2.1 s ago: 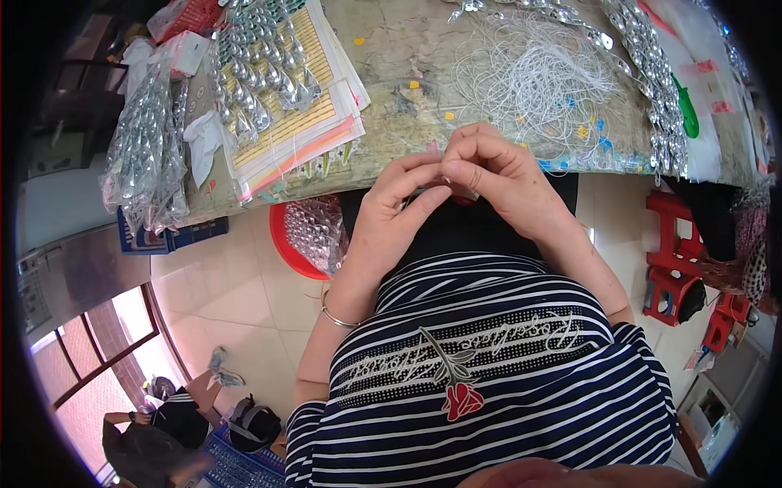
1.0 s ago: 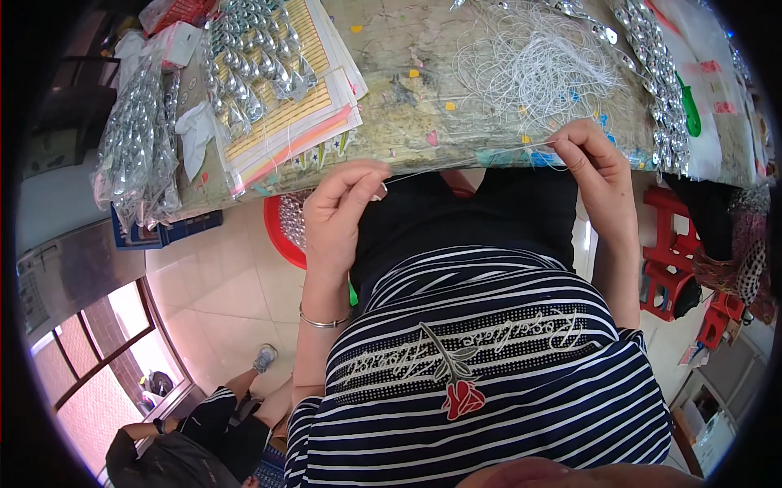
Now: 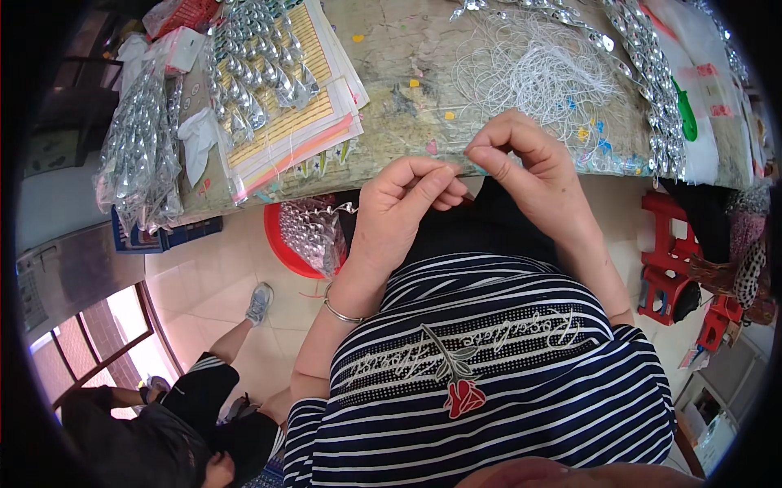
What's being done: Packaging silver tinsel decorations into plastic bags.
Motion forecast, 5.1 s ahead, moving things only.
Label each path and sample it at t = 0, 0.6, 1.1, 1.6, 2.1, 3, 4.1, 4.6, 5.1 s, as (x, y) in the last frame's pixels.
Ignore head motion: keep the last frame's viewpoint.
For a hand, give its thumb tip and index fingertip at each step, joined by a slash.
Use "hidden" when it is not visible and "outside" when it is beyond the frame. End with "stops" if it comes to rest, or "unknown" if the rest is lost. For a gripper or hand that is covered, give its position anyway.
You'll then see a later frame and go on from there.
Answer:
white hanging string: (462, 165) (457, 164) (458, 169) (458, 168) (451, 163) (462, 162) (434, 164) (455, 173) (452, 171)
left hand: (442, 171)/(454, 172) (449, 179)/(458, 180) (454, 188)/(462, 186) (449, 176)/(458, 170) (444, 176)/(449, 171) (433, 181)/(432, 170) (433, 176)/(439, 174) (451, 189)/(455, 189) (442, 182)/(445, 180)
right hand: (477, 158)/(477, 153) (472, 153)/(468, 151) (467, 161)/(463, 161) (465, 156)/(462, 161) (474, 154)/(457, 157) (493, 149)/(497, 146) (454, 192)/(450, 185) (462, 166)/(463, 166) (471, 167)/(464, 165)

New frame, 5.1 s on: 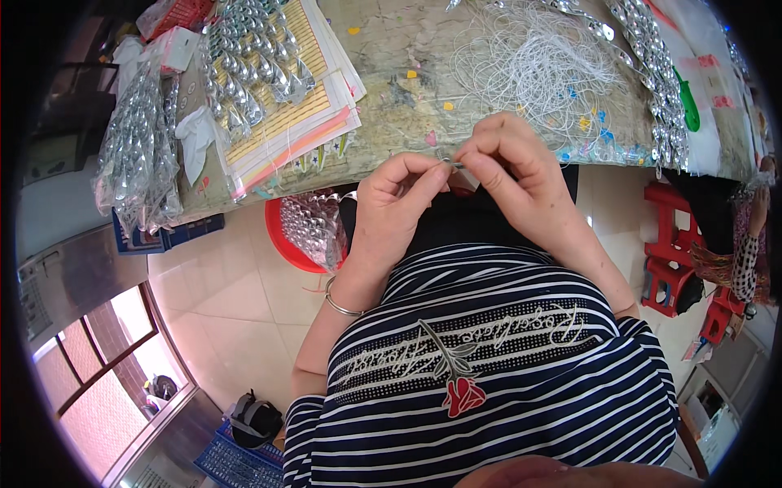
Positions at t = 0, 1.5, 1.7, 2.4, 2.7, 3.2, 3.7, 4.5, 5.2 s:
silver spiral tinsel strip: (351, 195) (350, 200) (347, 201) (349, 204) (349, 206) (354, 205) (368, 208) (411, 185) (458, 161)
white hanging string: (452, 162) (442, 161) (441, 162) (448, 164) (447, 162) (470, 162) (484, 174) (476, 33) (482, 39)
left hand: (442, 173)/(446, 171) (432, 170)/(443, 170) (432, 169)/(441, 168) (445, 180)/(449, 169) (444, 171)/(447, 165) (454, 175)/(462, 173) (460, 204)/(469, 201) (434, 23)/(472, 22) (457, 27)/(485, 10)
right hand: (472, 157)/(464, 155) (451, 159)/(453, 161) (451, 160)/(449, 162) (458, 156)/(453, 163) (459, 154)/(448, 162) (498, 115)/(489, 130) (524, 100)/(513, 116) (410, 211)/(390, 162) (422, 181)/(407, 177)

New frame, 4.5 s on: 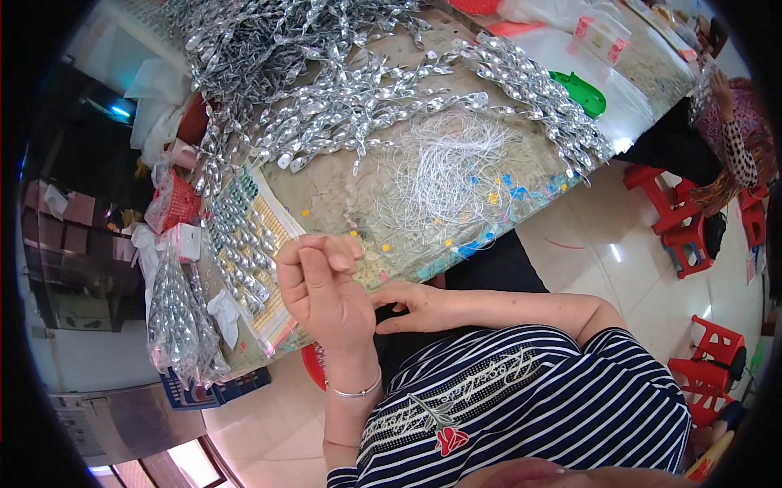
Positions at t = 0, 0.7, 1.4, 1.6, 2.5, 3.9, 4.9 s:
silver spiral tinsel strip: (367, 319) (382, 296) (377, 232) (395, 258) (476, 173) hidden hidden
white hanging string: (320, 248) (329, 243) (276, 255) (287, 267) hidden hidden hidden
silver spiral tinsel strip: hidden hidden hidden hidden hidden (381, 110) (381, 334)
left hand: (299, 256)/(315, 244) (314, 246)/(324, 223) (247, 259)/(250, 241) (244, 267)/(248, 249) (356, 308)/(367, 301) (383, 331)/(385, 324) (334, 325)/(335, 309)
right hand: (383, 333)/(360, 305) (384, 310)/(376, 310) (435, 255)/(425, 260) (455, 263)/(446, 264) (517, 200)/(506, 192) (414, 86)/(420, 92) (407, 266)/(414, 278)

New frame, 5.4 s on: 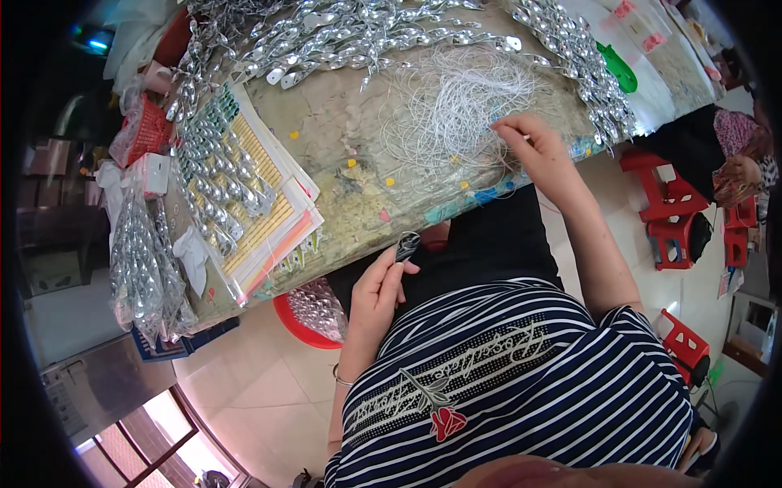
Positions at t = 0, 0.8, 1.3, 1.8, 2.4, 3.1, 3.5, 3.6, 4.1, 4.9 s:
silver spiral tinsel strip: (404, 249) (412, 250) (410, 251) (384, 244) (383, 244) (385, 267) (394, 256) (394, 256) (396, 261) (348, 334)
white hanging string: hidden (486, 90) (448, 159) (391, 236) (393, 230) (398, 234) (401, 236) (401, 234) (408, 240) (421, 237)
left hand: (397, 267)/(400, 244) (407, 272)/(409, 249) (404, 271)/(406, 247) (381, 259)/(377, 228) (381, 261)/(376, 231) (397, 268)/(390, 237) (403, 272)/(395, 236) (403, 273)/(397, 238) (402, 279)/(397, 245) (405, 278)/(404, 248)
right hand: (500, 134)/(494, 128) (502, 76)/(498, 76) (470, 113)/(451, 116) (404, 231)/(389, 211) (408, 228)/(395, 205) (406, 232)/(392, 211) (407, 233)/(394, 218) (408, 233)/(400, 226) (407, 232)/(404, 232) (411, 248)/(409, 243)

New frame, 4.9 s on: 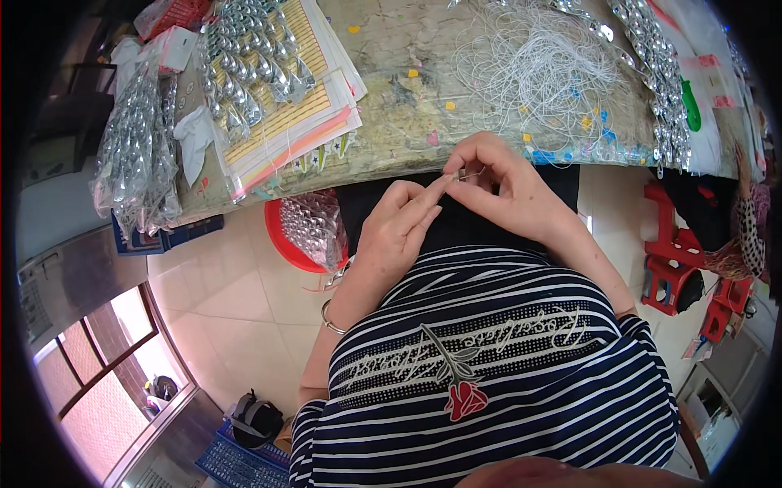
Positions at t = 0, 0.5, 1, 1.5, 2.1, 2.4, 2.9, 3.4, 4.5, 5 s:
silver spiral tinsel strip: (354, 259) (360, 244) (354, 247) (354, 249) (376, 212) (367, 211) (349, 207) stops
white hanging string: (472, 173) (458, 179) (441, 181) (434, 187) (459, 175) (453, 173) (465, 162) (477, 159) (489, 173) (454, 181)
left hand: (436, 212)/(447, 178) (437, 216)/(450, 182) (447, 197)/(453, 189) (448, 202)/(453, 196) (372, 199)/(376, 193) (402, 183)/(403, 176) (444, 183)/(449, 180) (452, 190)/(456, 191) (458, 194)/(463, 192) (452, 194)/(456, 190)
right hand: (457, 180)/(456, 175) (458, 169)/(457, 172) (450, 176)/(446, 177) (442, 181)/(435, 184) (550, 155)/(544, 152) (511, 164)/(504, 163) (486, 150)/(481, 147) (498, 131)/(484, 133) (484, 151)/(475, 148) (470, 187)/(463, 175)

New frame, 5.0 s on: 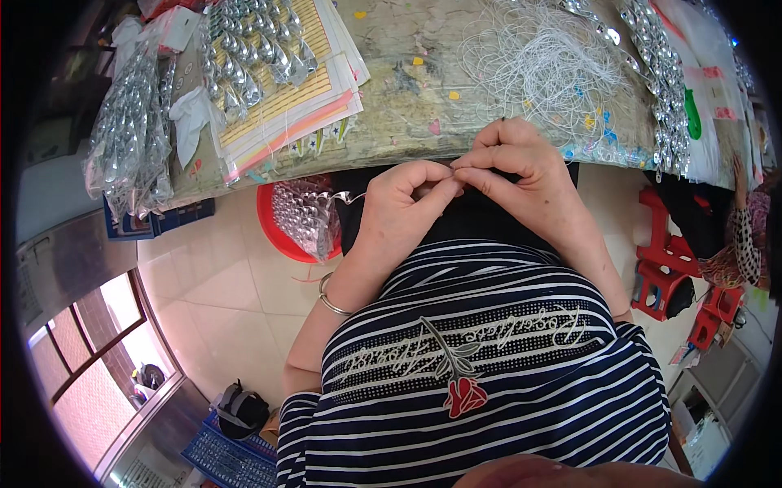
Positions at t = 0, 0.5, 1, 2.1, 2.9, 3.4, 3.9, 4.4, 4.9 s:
white hanging string: (455, 171) (461, 166) (463, 153) (467, 173) (472, 169) (473, 174) (473, 173) (484, 163) (455, 166)
left hand: (452, 184)/(456, 180) (454, 186)/(456, 180) (459, 169)/(463, 158) (455, 180)/(460, 176) (455, 182)/(459, 175) (458, 183)/(456, 179) (459, 187)/(461, 179) (450, 177)/(451, 167) (449, 173)/(453, 167)
right hand: (471, 177)/(465, 165) (472, 164)/(472, 158) (477, 155)/(468, 151) (479, 168)/(465, 163) (488, 158)/(474, 163) (479, 190)/(469, 155) (489, 173)/(486, 170) (518, 151)/(508, 159) (472, 182)/(471, 178)

